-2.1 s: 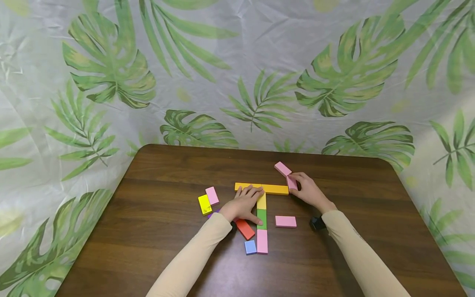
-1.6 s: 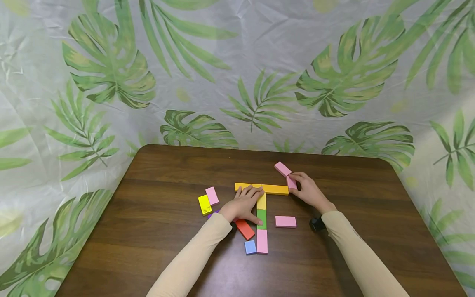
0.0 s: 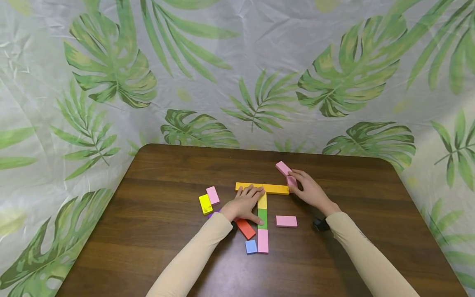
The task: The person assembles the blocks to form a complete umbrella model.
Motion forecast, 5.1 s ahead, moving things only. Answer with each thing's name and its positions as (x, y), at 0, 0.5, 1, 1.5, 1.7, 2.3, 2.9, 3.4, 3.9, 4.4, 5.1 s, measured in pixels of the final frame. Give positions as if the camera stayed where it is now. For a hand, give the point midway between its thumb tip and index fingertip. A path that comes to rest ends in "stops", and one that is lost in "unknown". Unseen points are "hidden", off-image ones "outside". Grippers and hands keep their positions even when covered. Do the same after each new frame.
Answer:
pink rectangular block: (286, 221) (286, 221) (286, 221) (285, 221) (285, 219) (283, 201) (276, 179) (271, 175) (270, 174) (270, 173) (267, 165)
right hand: (291, 180) (288, 197) (285, 215) (286, 218) (287, 217) (286, 200) (280, 179) (275, 175) (276, 175) (277, 180) (274, 173)

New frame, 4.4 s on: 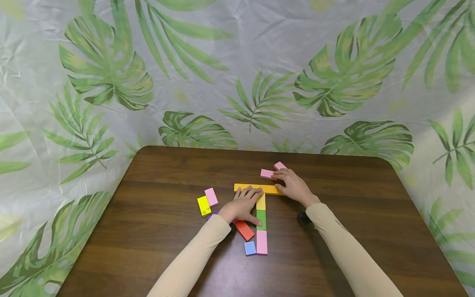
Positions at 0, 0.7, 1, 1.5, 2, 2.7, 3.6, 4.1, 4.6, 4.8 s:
pink rectangular block: (268, 174) (266, 166) (266, 163) stops
right hand: (276, 181) (272, 174) (272, 172) (273, 172) (274, 171) (281, 172) (283, 174) (287, 183) (280, 191) (276, 194)

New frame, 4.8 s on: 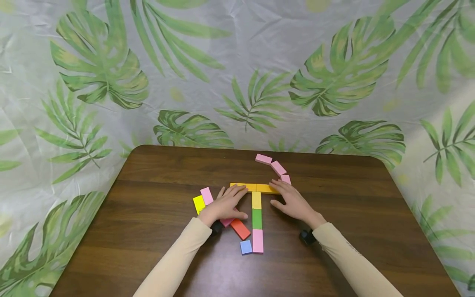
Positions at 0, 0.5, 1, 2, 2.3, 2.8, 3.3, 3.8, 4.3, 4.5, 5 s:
pink rectangular block: (206, 196) (207, 196) (208, 197) (215, 192) (220, 185) (224, 182) (224, 178) (232, 173) (235, 170) (236, 169) (241, 164)
left hand: (251, 202) (224, 199) (215, 197) (221, 189) (226, 182) (230, 179) (229, 184) (233, 178) (241, 175) (242, 175) (247, 171)
right hand: (273, 192) (260, 202) stops

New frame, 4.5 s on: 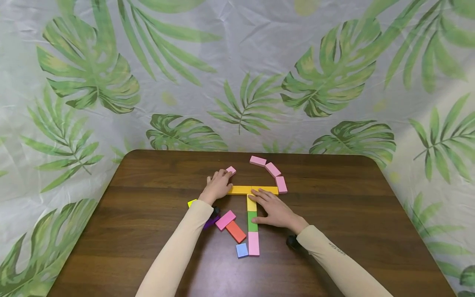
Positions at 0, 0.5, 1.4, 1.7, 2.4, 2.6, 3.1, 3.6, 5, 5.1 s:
pink rectangular block: (231, 172) (236, 166) (240, 161) (241, 159) (242, 159) (242, 158) (242, 158) hidden (242, 159) (242, 159)

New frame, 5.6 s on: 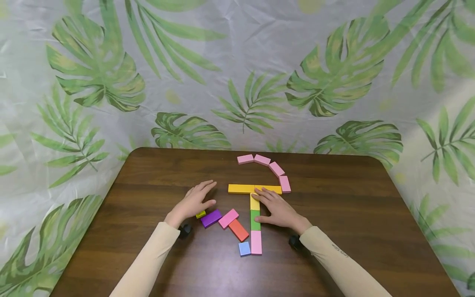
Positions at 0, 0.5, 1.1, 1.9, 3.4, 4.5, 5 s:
bright yellow block: (200, 214) (198, 207) (199, 204) (209, 190) (228, 174) (232, 168) (233, 167)
left hand: (219, 191) (206, 208) (206, 206) (215, 190) (232, 176) (236, 174) (237, 174)

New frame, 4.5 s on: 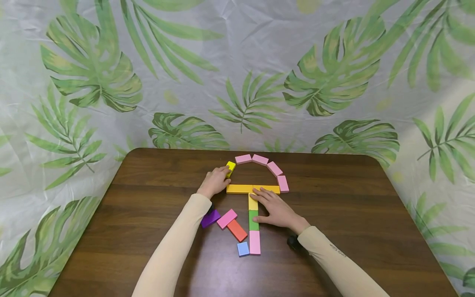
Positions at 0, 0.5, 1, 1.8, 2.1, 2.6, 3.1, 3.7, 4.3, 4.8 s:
purple block: (210, 219) (210, 219) (210, 219) (210, 219) (209, 219) (210, 220) (210, 220) (207, 216) (213, 198) (217, 190)
left hand: (234, 174) (235, 174) (235, 174) (223, 204) (218, 217) (214, 220) (216, 219) (215, 214) (220, 196) (225, 188)

